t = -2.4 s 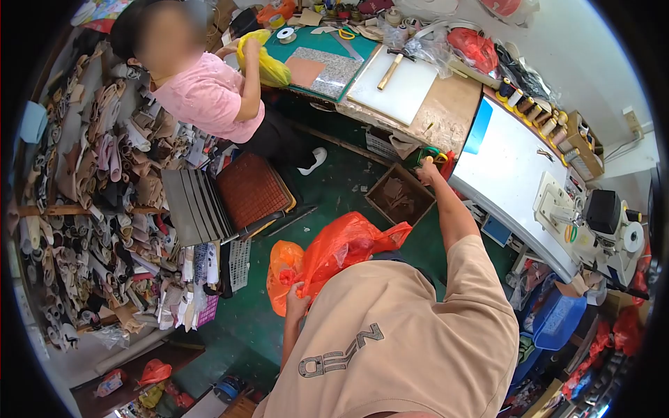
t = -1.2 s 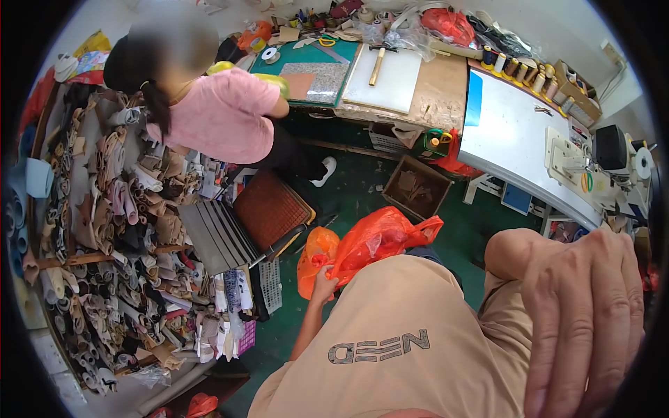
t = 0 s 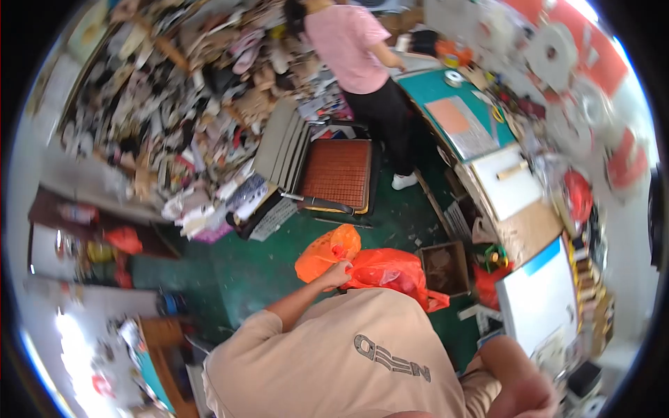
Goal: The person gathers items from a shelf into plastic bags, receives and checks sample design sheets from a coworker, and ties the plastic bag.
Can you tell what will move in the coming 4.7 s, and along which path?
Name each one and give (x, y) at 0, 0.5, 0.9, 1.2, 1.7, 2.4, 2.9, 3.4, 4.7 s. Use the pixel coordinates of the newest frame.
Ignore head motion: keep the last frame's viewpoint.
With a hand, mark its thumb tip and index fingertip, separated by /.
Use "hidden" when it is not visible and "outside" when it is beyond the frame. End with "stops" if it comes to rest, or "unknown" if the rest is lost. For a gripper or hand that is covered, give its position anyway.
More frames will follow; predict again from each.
red plastic bag: (390, 272) (388, 272) (387, 273) (386, 273) (394, 277) (398, 276) (396, 278) (410, 282) (386, 307)
orange plastic bag: (326, 252) (325, 252) (325, 252) (324, 252) (350, 244) (342, 257) (337, 277) (355, 276) (330, 315)

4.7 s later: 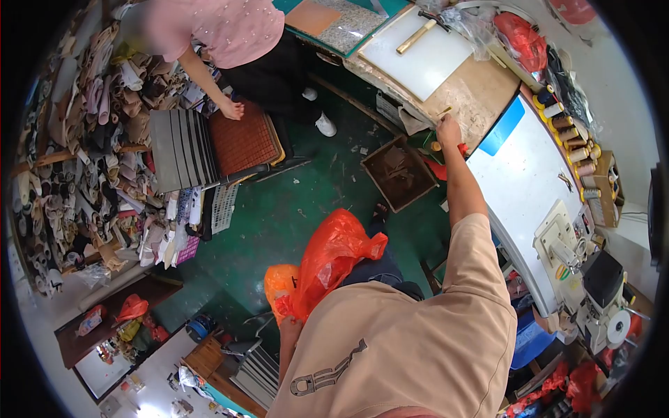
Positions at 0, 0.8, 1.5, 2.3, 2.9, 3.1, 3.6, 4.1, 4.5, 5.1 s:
red plastic bag: (334, 254) (323, 277) (292, 295) (322, 275) (338, 280) (336, 277) (336, 285) (350, 279) (343, 275) (307, 285)
orange plastic bag: (282, 289) (268, 292) (250, 298) (241, 326) (262, 320) (262, 318) (269, 310) (275, 292) (281, 294) (282, 300)
left hand: (299, 321)/(296, 324) (280, 309)/(282, 306) (260, 303)/(261, 298) (221, 334)/(217, 324) (220, 345)/(217, 336) (214, 334)/(210, 326) (232, 307)/(227, 298) (300, 303)/(305, 297) (329, 312)/(328, 309) (275, 289)/(262, 286)
right hand: (438, 120)/(443, 120) (357, 280)/(368, 271) (303, 291)/(306, 289) (313, 269)/(312, 252) (311, 275)/(304, 265) (321, 278)/(312, 269) (302, 298)/(293, 284) (308, 291)/(300, 281) (311, 290)/(313, 275) (311, 294)/(307, 294)

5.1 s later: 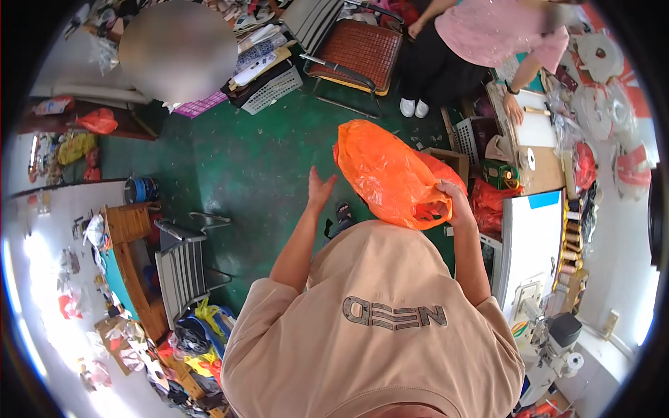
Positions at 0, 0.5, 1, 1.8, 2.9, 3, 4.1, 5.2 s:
red plastic bag: (444, 175) (398, 175) (352, 176) (313, 187) (376, 163) (366, 178) (382, 195) (446, 185)
orange plastic bag: (391, 176) (399, 177) (398, 171) (386, 182) (412, 179) (414, 189) (433, 212) (428, 186)
left hand: (332, 175)/(313, 166) (350, 149)/(353, 154) (371, 157)/(375, 159) (347, 143)/(348, 149) (409, 196)/(405, 196) (398, 195)/(399, 187) (411, 216)/(423, 206) (434, 194)/(441, 195)
right hand: (440, 184)/(431, 183) (445, 195)/(435, 197) (421, 196)/(424, 187) (420, 192)/(402, 177) (368, 190)/(360, 182) (368, 196)/(360, 187) (456, 228)/(467, 225) (445, 202)/(445, 200)

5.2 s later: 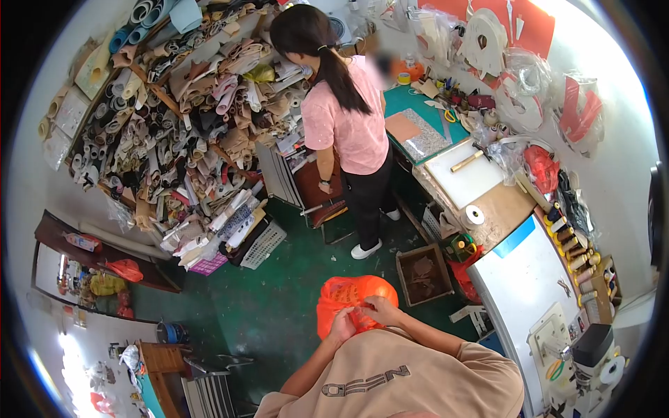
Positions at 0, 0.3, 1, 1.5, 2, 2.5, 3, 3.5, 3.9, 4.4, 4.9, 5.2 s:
red plastic bag: (361, 296) (380, 297) (290, 309) (235, 312) (204, 261) (194, 230) (183, 211) (205, 229) (208, 227) (190, 214) (197, 213) (201, 216)
orange plastic bag: (343, 303) (373, 303) (301, 308) (251, 310) (214, 255) hidden hidden hidden hidden hidden hidden hidden
left hand: (351, 308)/(360, 306) (349, 305)/(357, 309) (290, 310)/(290, 315) (242, 308)/(237, 309) (201, 266)/(200, 260) (189, 228)/(189, 224) (177, 215)/(179, 211) (185, 235)/(189, 234) (192, 232)/(197, 230) (189, 213)/(193, 208) (193, 205)/(196, 199) (195, 209)/(198, 205)
right hand: (363, 310)/(366, 308) (344, 328)/(348, 324) (291, 339)/(287, 327) (263, 311)/(262, 299) (192, 235)/(183, 218) (195, 238)/(195, 225) (188, 215)/(194, 207) (214, 237)/(207, 232) (210, 239)/(208, 235) (189, 208)/(193, 201) (205, 205)/(207, 203) (206, 208)/(208, 206)

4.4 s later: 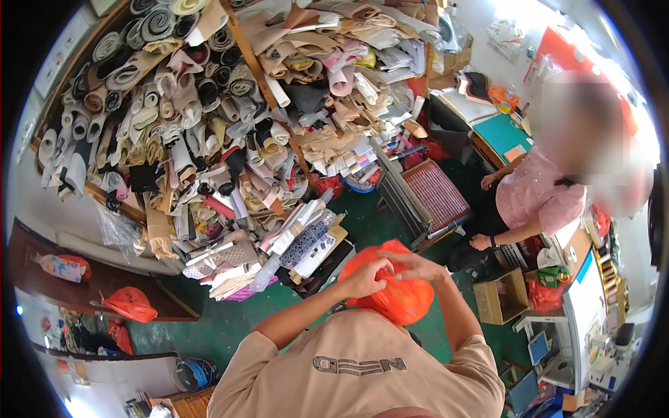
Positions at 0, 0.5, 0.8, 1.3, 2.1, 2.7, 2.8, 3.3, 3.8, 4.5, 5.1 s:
red plastic bag: (390, 284) (372, 273) (369, 273) (372, 283) (455, 278) (469, 256) (475, 247) (480, 222) (472, 216) (490, 213) (498, 238)
left hand: (383, 282)/(390, 273) (365, 260)/(367, 248) (356, 262)/(355, 254) (378, 297)/(378, 294) (481, 294)/(482, 294) (508, 305)/(517, 298) (513, 285)/(524, 277) (381, 223)/(378, 220) (363, 149)/(366, 142) (322, 202)/(313, 181) (347, 224)/(347, 213)
right hand: (393, 276)/(382, 257) (385, 259)/(386, 255) (376, 260)/(377, 255) (386, 297)/(388, 294) (447, 315)/(471, 284) (503, 289)/(502, 285) (512, 278)/(510, 276) (535, 251)/(526, 253) (525, 238)/(516, 242) (534, 230)/(525, 230) (535, 263)/(529, 261)

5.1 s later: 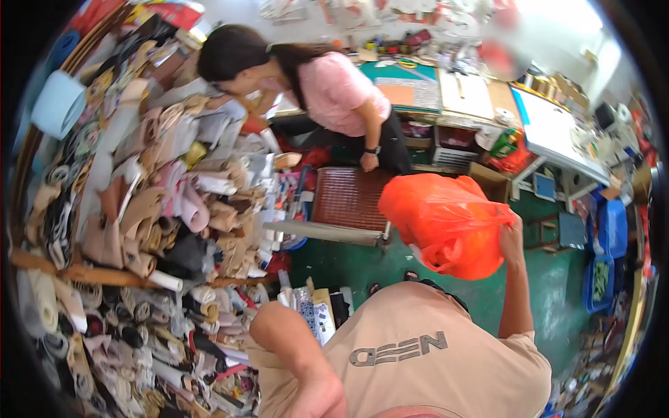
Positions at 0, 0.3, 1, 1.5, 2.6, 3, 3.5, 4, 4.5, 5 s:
red plastic bag: (446, 224) (438, 228) (433, 231) (434, 228) (434, 227) (433, 229) (433, 229) (432, 228) stops
right hand: (500, 211)/(492, 213) (494, 208)/(485, 216) (486, 206)/(478, 213) (485, 203)/(479, 213) (483, 204)/(477, 211) (482, 204)/(476, 214) (480, 205)/(474, 212) (480, 203)/(474, 210) stops

